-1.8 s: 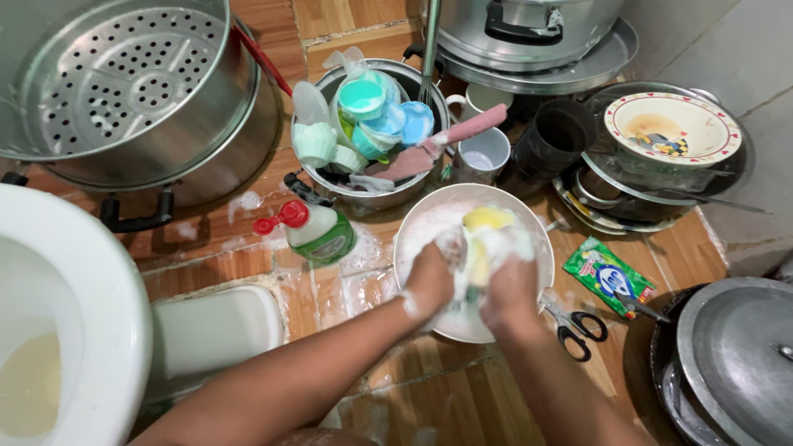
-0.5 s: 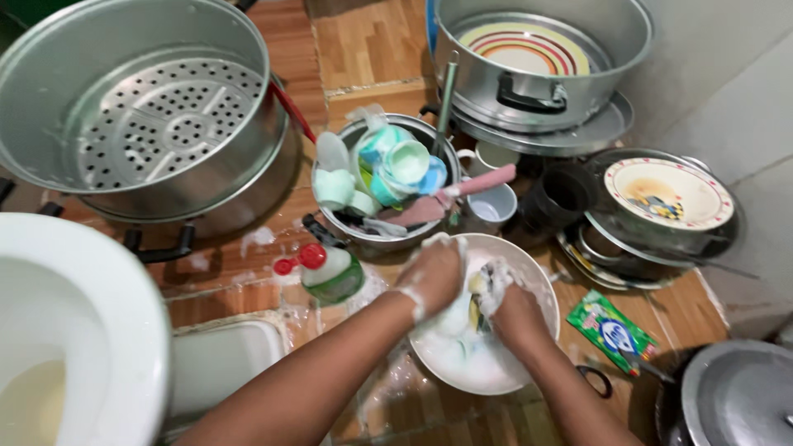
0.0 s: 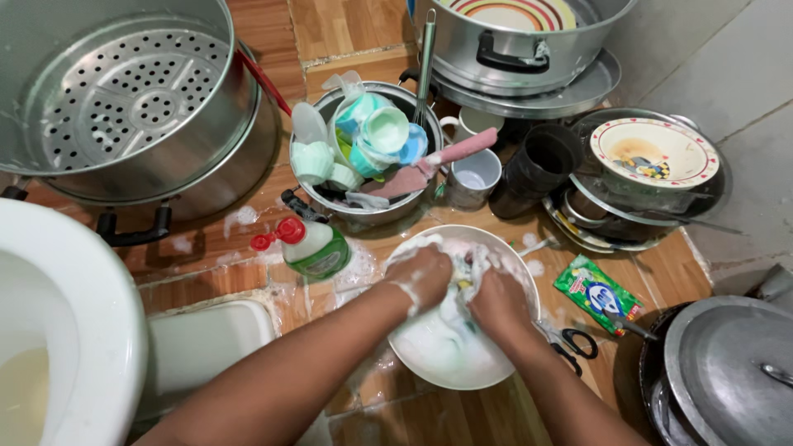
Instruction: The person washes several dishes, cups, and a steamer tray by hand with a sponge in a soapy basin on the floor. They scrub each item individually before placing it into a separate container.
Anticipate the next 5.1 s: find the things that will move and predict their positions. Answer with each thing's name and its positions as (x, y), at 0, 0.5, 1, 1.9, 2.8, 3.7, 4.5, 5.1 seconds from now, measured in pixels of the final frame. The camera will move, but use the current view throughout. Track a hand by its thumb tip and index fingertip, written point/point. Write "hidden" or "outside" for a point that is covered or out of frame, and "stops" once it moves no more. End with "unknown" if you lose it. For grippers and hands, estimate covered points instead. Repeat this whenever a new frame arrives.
yellow sponge: (465, 287) (465, 275) (476, 247) (474, 275) (468, 278) (462, 279) (466, 341) (478, 266)
pink silicone baking cup: hidden hidden (445, 273) (447, 274) (450, 276) (445, 275) (437, 259) (448, 257)
left hand: (433, 277)/(435, 269) (446, 273)/(443, 258) (450, 270)/(449, 258) (440, 248)/(447, 248) (435, 250)/(429, 252) (432, 253)/(441, 255) (419, 228)/(436, 236) (439, 260)/(444, 248)
right hand: (467, 294)/(479, 287) (479, 296)/(489, 286) (463, 267)/(482, 256) (448, 283)/(454, 263) (445, 281)/(451, 265) (443, 287)/(441, 268) (456, 321)/(430, 285) (481, 252)/(476, 233)

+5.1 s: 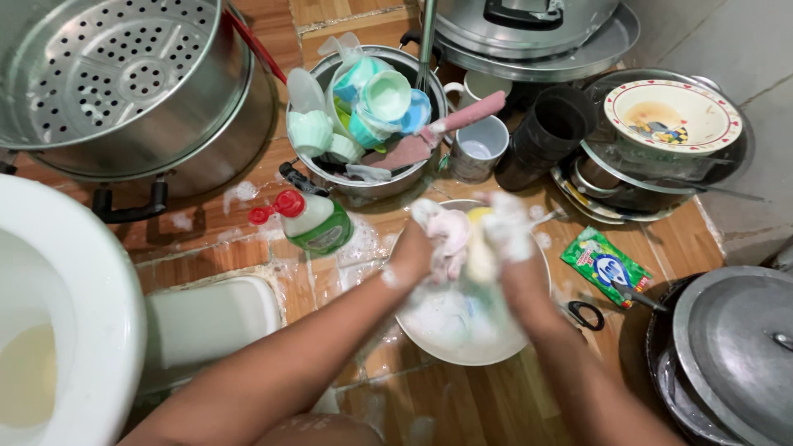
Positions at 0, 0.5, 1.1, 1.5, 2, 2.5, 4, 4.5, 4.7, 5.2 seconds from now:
yellow sponge: (482, 239) (460, 235) (436, 192) (452, 213) (469, 234) (483, 252) (500, 244) (454, 234) (474, 235) (492, 243)
pink silicone baking cup: (451, 232) (430, 182) (380, 171) (343, 162) stops
pale green silicone baking cup: hidden hidden hidden hidden hidden (447, 236) (454, 221) (447, 245) (460, 231) (467, 232)
left hand: (441, 235)/(446, 223) (427, 196)/(411, 178) (337, 137)/(345, 122) (447, 279)/(436, 275) (442, 245)/(435, 242) (440, 252)/(444, 235) (463, 227)/(465, 217) (450, 221)/(464, 227) (466, 227)/(454, 210) (470, 234)/(460, 215)
right hand: (485, 225)/(480, 205) (466, 191)/(459, 203) (431, 155)/(431, 147) (477, 291)/(477, 274) (473, 267)/(479, 264) (464, 273)/(481, 258) (474, 264)/(494, 234) (466, 257)/(471, 232) (473, 251)/(478, 239) (483, 235)/(482, 231)

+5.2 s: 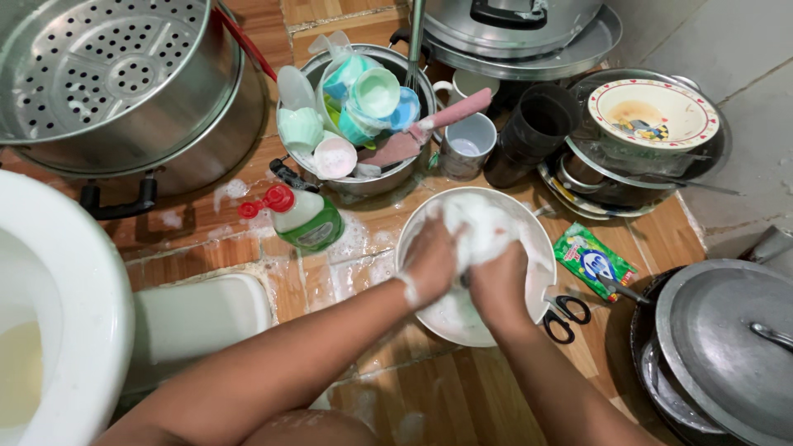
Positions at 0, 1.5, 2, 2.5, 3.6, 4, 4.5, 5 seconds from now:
yellow sponge: (477, 238) (447, 231) (462, 248) (455, 254) (460, 257) (453, 232) (453, 264) (456, 271)
pale green silicone baking cup: (454, 229) (426, 230) (440, 220) (444, 209) (326, 153) stops
blue silicone baking cup: hidden hidden hidden hidden hidden (434, 239) (450, 228) (448, 231)
left hand: (456, 230)/(447, 213) (438, 236)/(443, 211) (449, 236)/(444, 216) (433, 211)/(424, 209) (443, 235)/(445, 225) (443, 211)/(452, 228) (454, 224)/(449, 210) (437, 205)/(447, 219)
right hand: (469, 230)/(468, 227) (445, 237)/(454, 221) (472, 239)/(467, 226) (464, 188)/(452, 184) (447, 282)/(464, 263) (444, 241)/(462, 220) (452, 234)/(446, 229) (457, 234)/(452, 230)

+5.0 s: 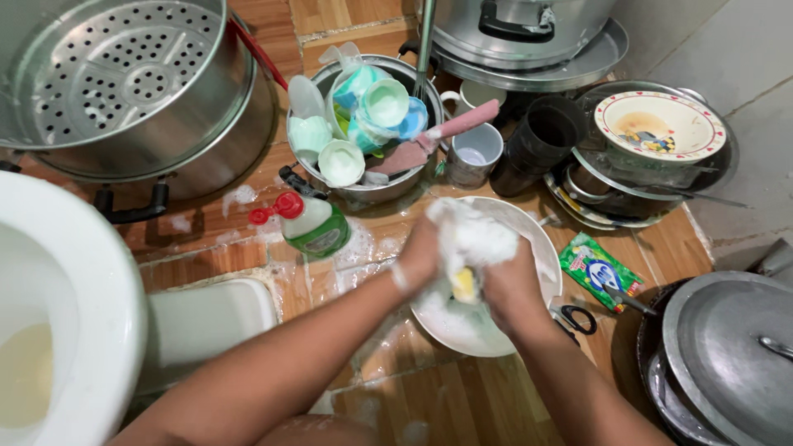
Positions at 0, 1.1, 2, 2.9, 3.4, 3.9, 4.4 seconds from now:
yellow sponge: (465, 278) (481, 287) (370, 164) (488, 250) (501, 246) (498, 260) (486, 258)
blue silicone baking cup: (456, 235) (477, 239) (337, 135) (342, 160) stops
left hand: (446, 211)/(455, 224) (461, 241)/(453, 221) (323, 112)/(322, 105) (455, 254)/(457, 240) (462, 298)/(466, 285) (451, 275)/(454, 271) (453, 270)/(460, 253)
right hand: (466, 241)/(461, 237) (500, 221)/(488, 227) (344, 160)/(359, 152) (485, 269)/(490, 257) (482, 261)/(509, 233) (480, 278)/(495, 243) (490, 277)/(490, 249)

